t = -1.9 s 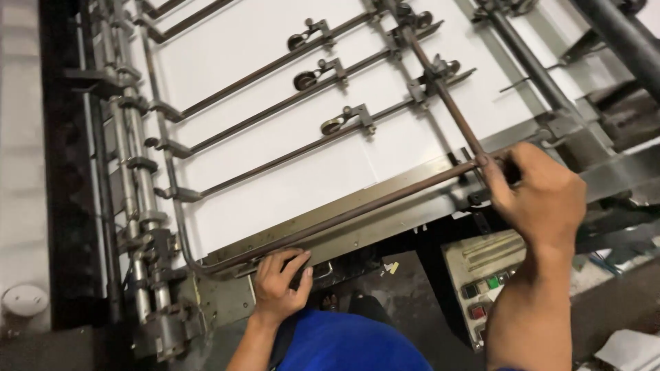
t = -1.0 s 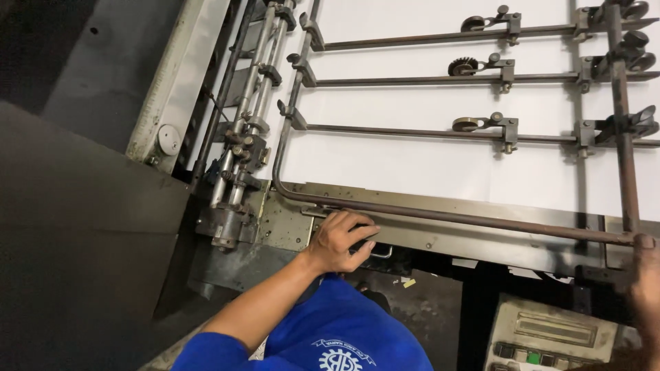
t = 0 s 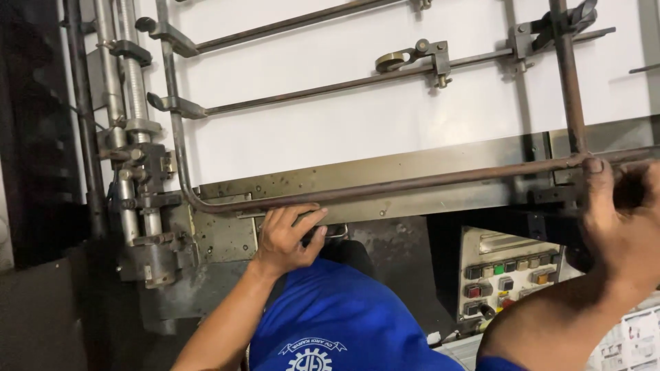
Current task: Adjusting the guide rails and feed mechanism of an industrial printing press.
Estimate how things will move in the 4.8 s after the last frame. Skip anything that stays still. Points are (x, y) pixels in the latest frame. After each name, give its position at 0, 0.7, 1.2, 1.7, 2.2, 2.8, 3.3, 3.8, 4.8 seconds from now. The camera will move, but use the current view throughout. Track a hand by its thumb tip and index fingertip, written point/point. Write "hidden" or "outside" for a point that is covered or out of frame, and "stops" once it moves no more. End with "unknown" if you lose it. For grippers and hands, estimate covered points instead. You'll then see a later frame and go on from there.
left hand: (322, 227)/(324, 213) (323, 223)/(325, 206) (323, 212)/(327, 197) (322, 211)/(327, 196) (317, 210)/(322, 195) (322, 210)/(327, 194) (321, 211)/(325, 195) (323, 210)/(328, 194) (321, 222)/(323, 207)
right hand: (598, 180)/(609, 193) (584, 173)/(611, 187) (575, 161)/(610, 173) (584, 161)/(620, 157) (583, 155)/(614, 151) (590, 158)/(623, 152) (589, 159)/(623, 153) (590, 157)/(623, 151) (565, 160)/(589, 160)

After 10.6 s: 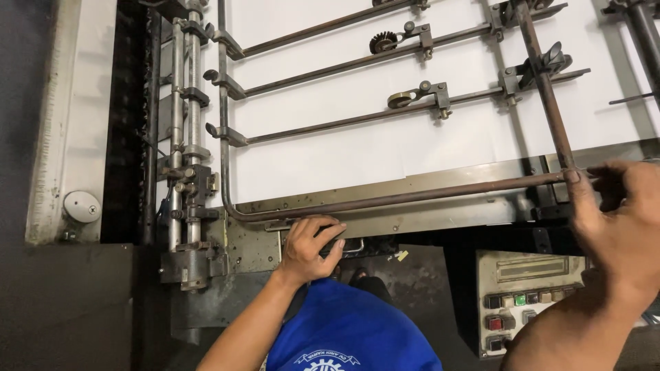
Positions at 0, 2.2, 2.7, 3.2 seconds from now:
left hand: (340, 241)/(342, 227) (337, 270)/(340, 252) (339, 271)/(341, 254) (335, 254)/(337, 239)

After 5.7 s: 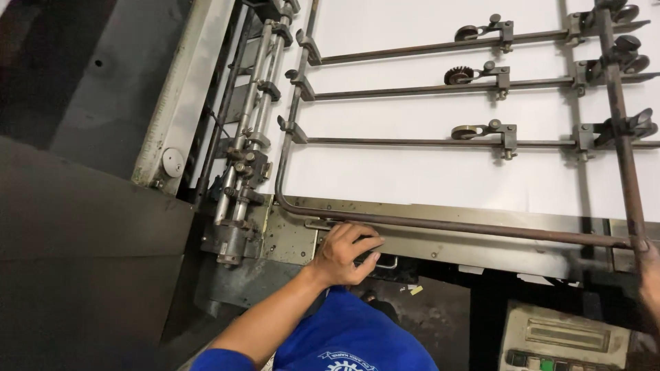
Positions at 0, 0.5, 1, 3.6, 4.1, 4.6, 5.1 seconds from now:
left hand: (375, 254)/(379, 241) (376, 255)/(381, 241) (381, 253)/(386, 240) (376, 255)/(382, 240) (385, 252)/(391, 237) stops

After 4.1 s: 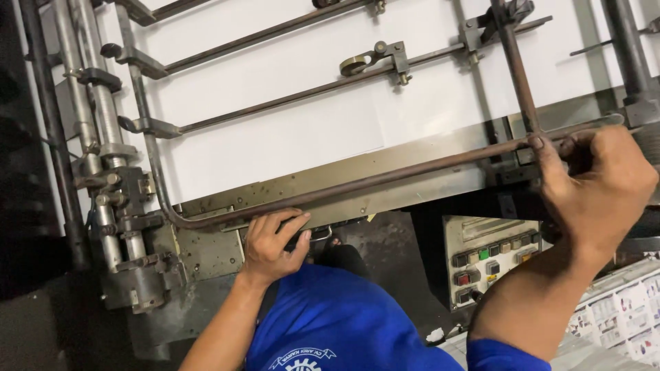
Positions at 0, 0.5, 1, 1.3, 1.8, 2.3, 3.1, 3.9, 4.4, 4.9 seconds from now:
right hand: (547, 151)/(575, 161) (539, 144)/(568, 157) (542, 150)/(573, 159) (539, 148)/(571, 158) (537, 148)/(568, 156) (533, 142)/(563, 150) (541, 143)/(566, 158) (552, 146)/(578, 157) (544, 133)/(576, 149) (548, 141)/(579, 154)

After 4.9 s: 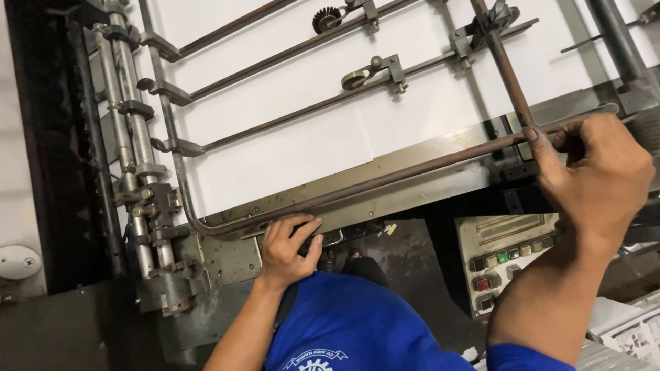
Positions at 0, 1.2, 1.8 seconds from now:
right hand: (538, 141)/(569, 151) (523, 140)/(560, 147) (520, 133)/(559, 143)

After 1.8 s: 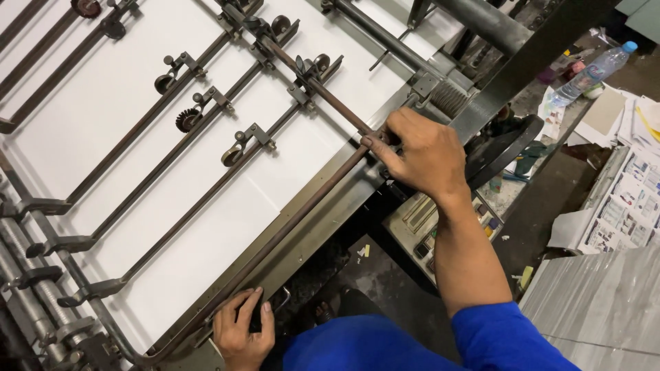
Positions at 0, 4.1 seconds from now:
left hand: (264, 304)/(259, 292) (246, 313)/(235, 303)

